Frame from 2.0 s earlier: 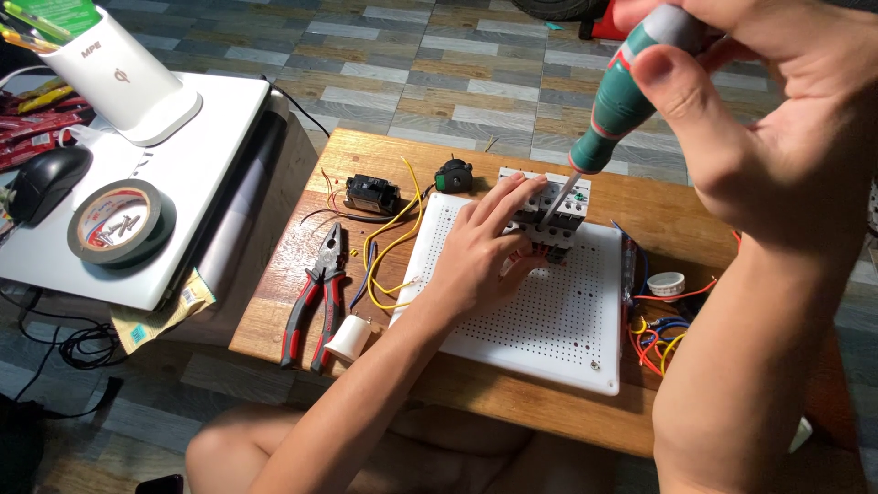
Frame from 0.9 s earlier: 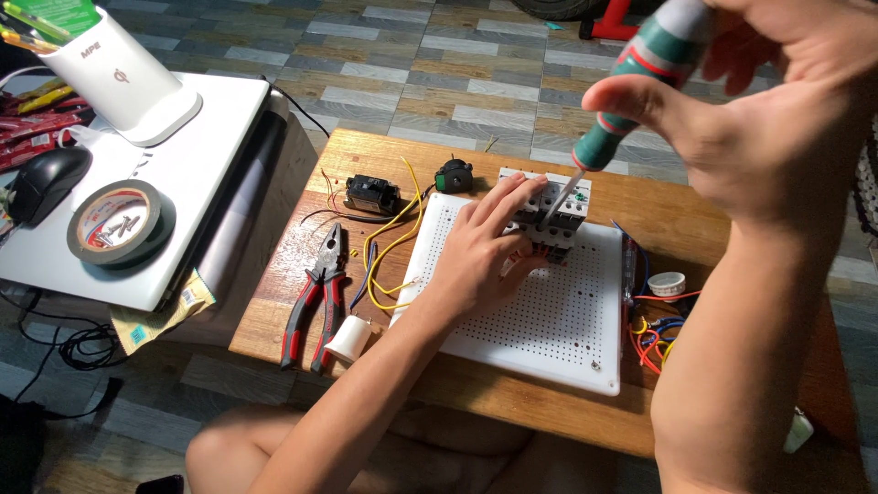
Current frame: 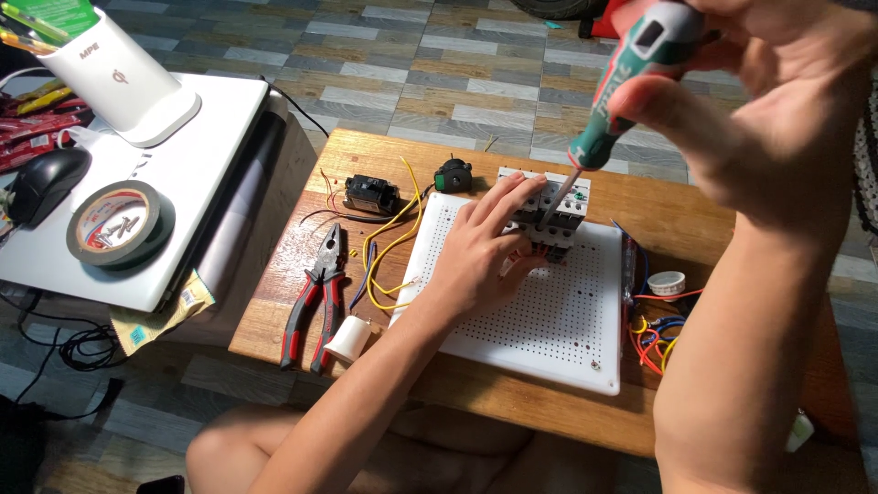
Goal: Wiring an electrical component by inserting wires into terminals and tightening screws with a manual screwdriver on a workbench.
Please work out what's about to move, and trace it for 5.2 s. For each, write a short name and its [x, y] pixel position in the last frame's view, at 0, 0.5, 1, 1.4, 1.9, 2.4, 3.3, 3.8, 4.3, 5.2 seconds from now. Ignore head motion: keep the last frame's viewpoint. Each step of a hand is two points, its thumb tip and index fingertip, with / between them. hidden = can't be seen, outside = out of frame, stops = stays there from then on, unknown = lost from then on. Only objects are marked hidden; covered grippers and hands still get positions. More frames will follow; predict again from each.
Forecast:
right hand: [619, 84]/[643, 35] [613, 67]/[625, 36] [585, 84]/[643, 57] [572, 80]/[640, 58] [604, 57]/[637, 33] [616, 48]/[615, 33] [611, 54]/[630, 47] [609, 55]/[622, 42] [609, 42]/[608, 61] [585, 29]/[666, 57]

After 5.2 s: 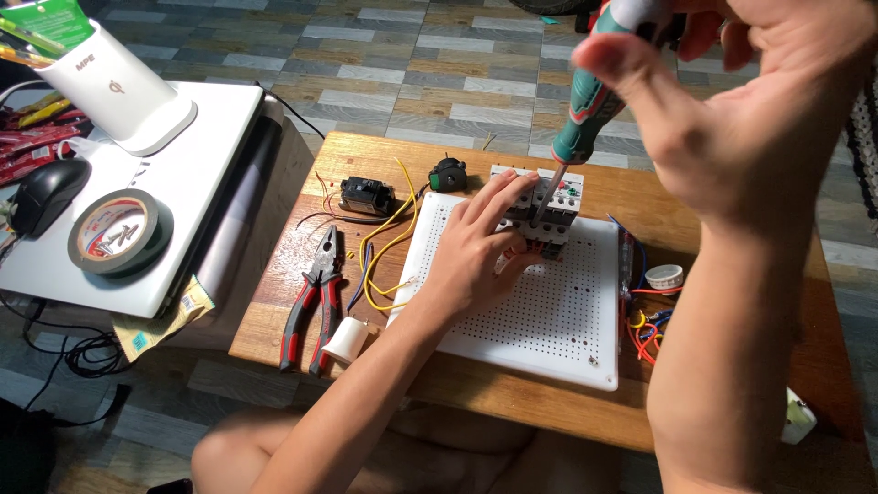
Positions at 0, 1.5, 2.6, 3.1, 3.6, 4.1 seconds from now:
green and red screwdriver: [589, 111] [594, 103] [586, 108] [625, 119] [589, 123] [567, 121]
left hand: [542, 255]/[516, 258] [547, 257]/[498, 250] [537, 254]/[513, 248] [524, 253]/[500, 243] [519, 254]/[493, 190] [524, 256]/[505, 186]
right hand: [564, 23]/[646, 47] [568, 23]/[630, 51] [560, 20]/[620, 43] [701, 25]/[682, 55] [604, 47]/[616, 68] [582, 47]/[601, 75]

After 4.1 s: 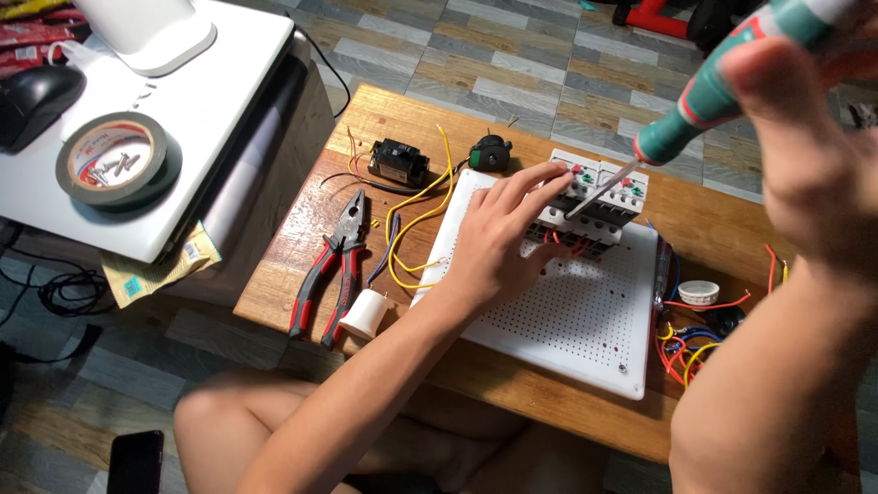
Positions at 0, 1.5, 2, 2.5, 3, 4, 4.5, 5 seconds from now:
green and red screwdriver: [687, 117] [685, 102] [682, 106] [703, 111] [689, 106] [698, 109] [695, 109] [703, 108]
right hand: [741, 33]/[741, 70] [704, 52]/outside [738, 22]/[807, 0] [827, 11]/outside [751, 26]/[784, 8] [751, 12]/outside [765, 26]/[785, 21] [823, 25]/[815, 4]

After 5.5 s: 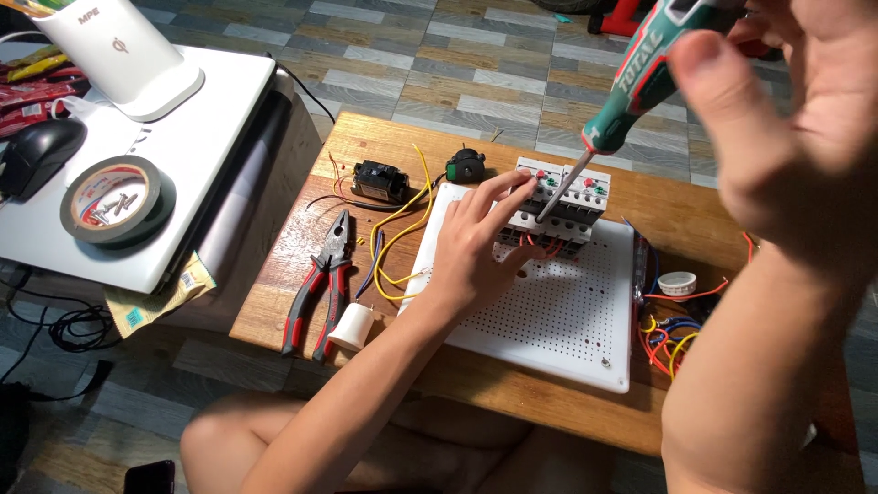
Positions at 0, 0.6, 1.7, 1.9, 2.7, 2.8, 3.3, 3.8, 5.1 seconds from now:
right hand: [679, 49]/outside [635, 29]/[688, 34] [707, 32]/[686, 32] [642, 38]/[700, 49] [590, 72]/[662, 61] [633, 60]/[655, 55] [700, 56]/[655, 22] [704, 39]/[668, 44] [662, 44]/[670, 35]

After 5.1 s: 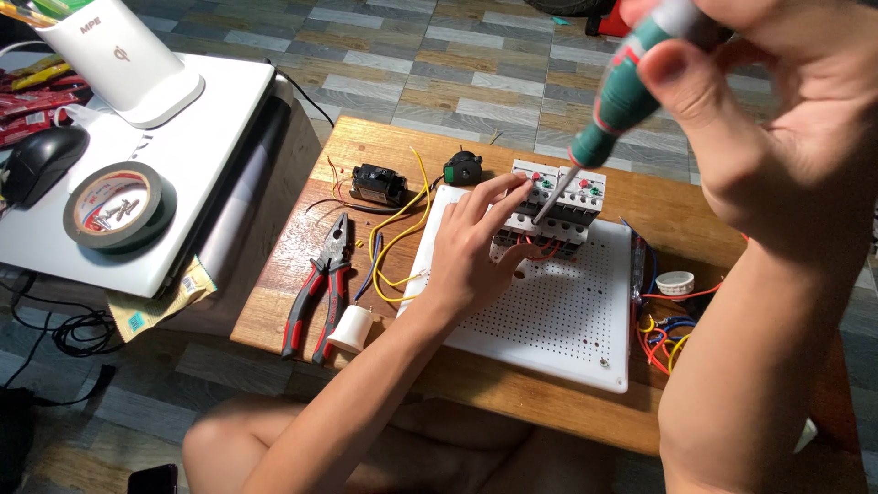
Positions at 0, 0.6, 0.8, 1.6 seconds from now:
right hand: [649, 45]/[658, 36] [598, 59]/[659, 34] [660, 38]/[656, 48] [617, 28]/[690, 35]

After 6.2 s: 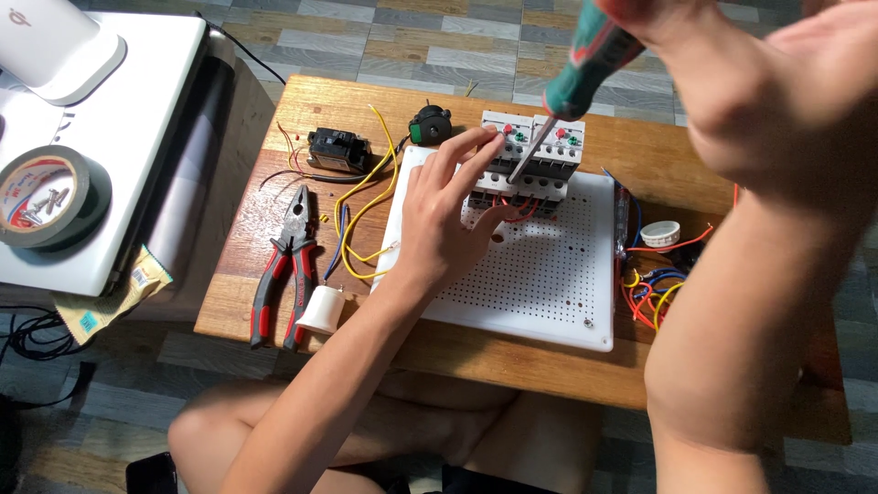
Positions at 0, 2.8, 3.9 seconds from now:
green and red screwdriver: [584, 71] [578, 60] [600, 45]
right hand: [719, 39]/outside outside outside

